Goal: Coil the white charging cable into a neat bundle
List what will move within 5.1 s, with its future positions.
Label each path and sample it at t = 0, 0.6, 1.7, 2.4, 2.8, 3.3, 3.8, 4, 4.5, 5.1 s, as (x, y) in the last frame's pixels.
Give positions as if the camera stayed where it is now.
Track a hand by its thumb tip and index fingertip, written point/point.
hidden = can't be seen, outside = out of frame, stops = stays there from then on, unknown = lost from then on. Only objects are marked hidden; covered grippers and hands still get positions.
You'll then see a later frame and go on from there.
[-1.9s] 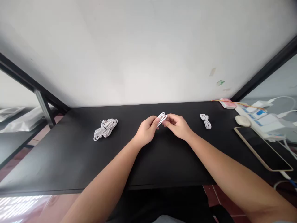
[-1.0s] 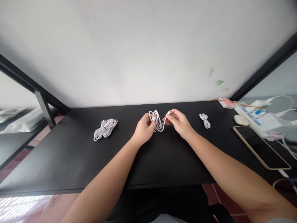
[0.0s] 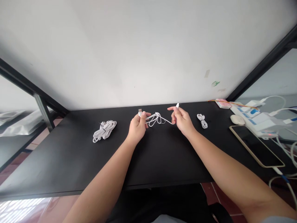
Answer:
white charging cable: (156, 119) (156, 112) (157, 126) (151, 123) (151, 124) (154, 124) (158, 125) (158, 124) (158, 124) (157, 122)
left hand: (145, 112)/(151, 116) (101, 109)/(117, 108) (149, 116)/(156, 117) (141, 118)/(144, 105) (137, 118)/(138, 103) (141, 112)/(144, 119) (155, 123)/(146, 113) (152, 119)/(143, 122) (147, 114)/(142, 122) (165, 133)/(155, 124)
right hand: (175, 107)/(168, 110) (202, 97)/(193, 98) (167, 117)/(159, 119) (167, 122)/(162, 125) (168, 121)/(159, 124) (173, 113)/(165, 117) (175, 114)/(170, 112) (168, 116)/(167, 120) (171, 110)/(172, 118) (159, 122)/(158, 126)

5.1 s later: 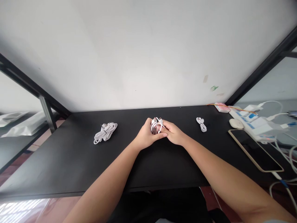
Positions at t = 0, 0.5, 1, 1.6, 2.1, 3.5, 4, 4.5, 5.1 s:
white charging cable: (157, 125) (156, 124) (156, 127) (161, 129) (162, 131) (148, 119) (148, 120) (151, 121) (156, 123)
small twist tie: (162, 126) (162, 126) (162, 126) (162, 126) (162, 126) (161, 127) (160, 128) (156, 123) hidden
left hand: (165, 135)/(155, 126) (163, 130)/(158, 124) (159, 123)/(158, 130) (162, 135)/(160, 139) (165, 134)/(157, 141) (148, 121)/(146, 128) (152, 125)/(147, 129) (154, 125)/(149, 132) (156, 128)/(156, 135)
right hand: (159, 125)/(158, 129) (159, 123)/(162, 130) (158, 125)/(161, 128) (156, 133)/(158, 129) (162, 123)/(166, 128) (165, 127)/(164, 129) (162, 129)/(163, 130) (159, 124)/(160, 126) (155, 128)/(156, 131)

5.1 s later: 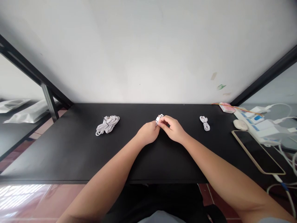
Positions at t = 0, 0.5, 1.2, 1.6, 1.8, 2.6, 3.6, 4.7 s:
white charging cable: (159, 119) (161, 119) (164, 119) (161, 117) (162, 118) stops
left hand: (159, 124)/(159, 130) (160, 123)/(160, 130) (161, 117)/(161, 128) (159, 114)/(157, 126) (159, 114)/(159, 127) (163, 116)/(161, 129) (162, 117)/(158, 130) (160, 114)/(155, 127)
right hand: (159, 123)/(160, 127) (160, 123)/(160, 125) (160, 123)/(161, 115) (160, 125)/(161, 123) (160, 125)/(163, 125) (160, 125)/(157, 117) (161, 125)/(162, 124) (162, 122)/(162, 124)

